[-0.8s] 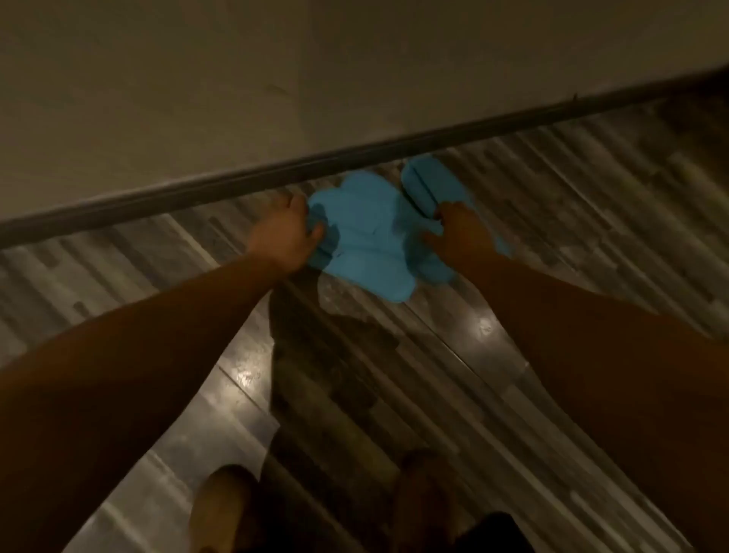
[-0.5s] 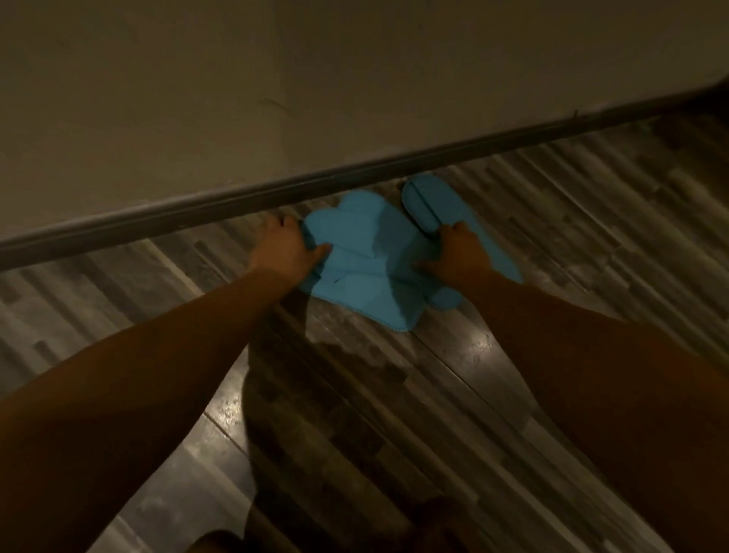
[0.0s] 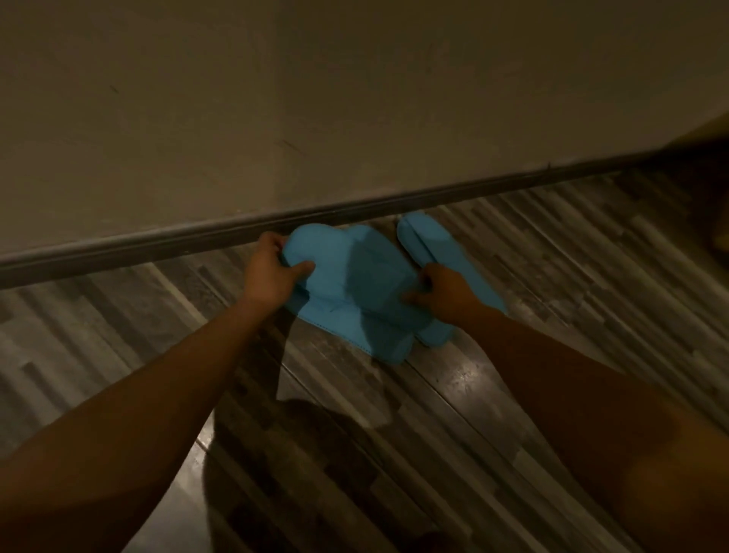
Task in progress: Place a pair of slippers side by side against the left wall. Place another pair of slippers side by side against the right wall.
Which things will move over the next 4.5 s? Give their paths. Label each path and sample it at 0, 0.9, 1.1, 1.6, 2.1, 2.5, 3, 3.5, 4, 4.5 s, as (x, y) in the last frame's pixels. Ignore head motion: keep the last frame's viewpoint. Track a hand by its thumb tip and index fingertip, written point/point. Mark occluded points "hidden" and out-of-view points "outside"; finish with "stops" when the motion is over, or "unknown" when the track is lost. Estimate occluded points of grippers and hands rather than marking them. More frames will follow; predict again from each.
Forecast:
blue slipper: (353, 277) (186, 339) (188, 343) (188, 346) (188, 346) (188, 346) (188, 346) (189, 345) (192, 332) (192, 332)
blue slipper: (347, 322) (347, 322) (347, 322) (341, 307) (335, 303) (282, 312) (269, 325) stops
blue slipper: (401, 282) (401, 282) (401, 282) (401, 282) (401, 282) (401, 282) (401, 282) (401, 282) (401, 282) (385, 288)
left hand: (314, 263)/(290, 246) (163, 271)/(140, 266) (171, 273)/(148, 265) (271, 278)/(255, 294) (279, 272)/(262, 274) (242, 253)/(231, 245) (226, 268)/(218, 256) (211, 402)/(195, 319) (251, 306)/(234, 264) (363, 250)/(340, 261)
right hand: (400, 296)/(418, 286) (206, 392)/(228, 385) (204, 392)/(227, 382) (386, 329)/(409, 338) (377, 340)/(398, 359) (281, 376)/(308, 371) (259, 392)/(296, 397) (261, 396)/(260, 320) (345, 330)/(349, 277) (427, 325)/(447, 334)

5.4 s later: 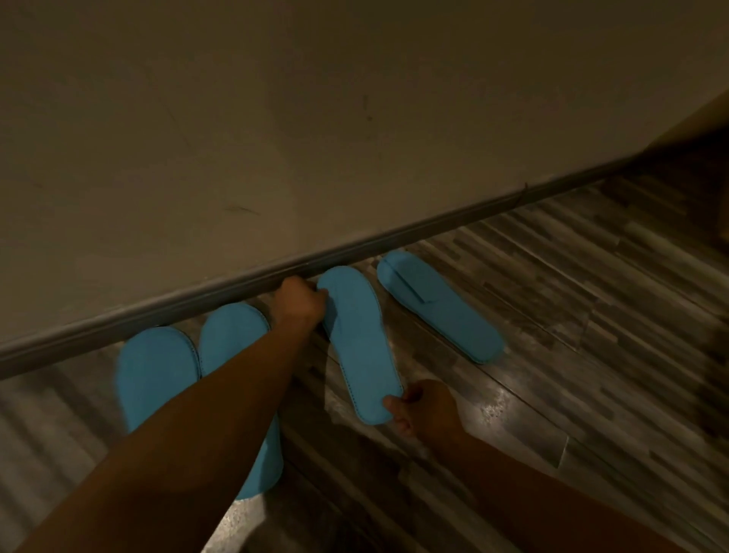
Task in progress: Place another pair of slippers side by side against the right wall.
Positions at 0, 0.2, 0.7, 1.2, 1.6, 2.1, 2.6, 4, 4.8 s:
blue slipper: (360, 343) (359, 341) (342, 347) (344, 351) (344, 351) (344, 351) (346, 351) (340, 348) (340, 348)
blue slipper: (439, 306) (439, 306) (439, 306) (437, 305) (436, 303) (399, 323) (397, 326) stops
left hand: (325, 289)/(318, 303) (320, 289)/(316, 299) (299, 294)/(295, 308) (390, 266)/(379, 276) (392, 265)/(384, 269) (362, 271)/(349, 264) (374, 333)/(350, 281) (251, 456)/(231, 366) (194, 497)/(164, 407)
right hand: (386, 402)/(398, 402) (390, 399)/(406, 402) (373, 400)/(389, 401) (482, 333)/(505, 336) (471, 344)/(494, 336) (426, 371)/(445, 372) (417, 364)/(414, 307) (278, 450)/(267, 362) (232, 486)/(225, 388)

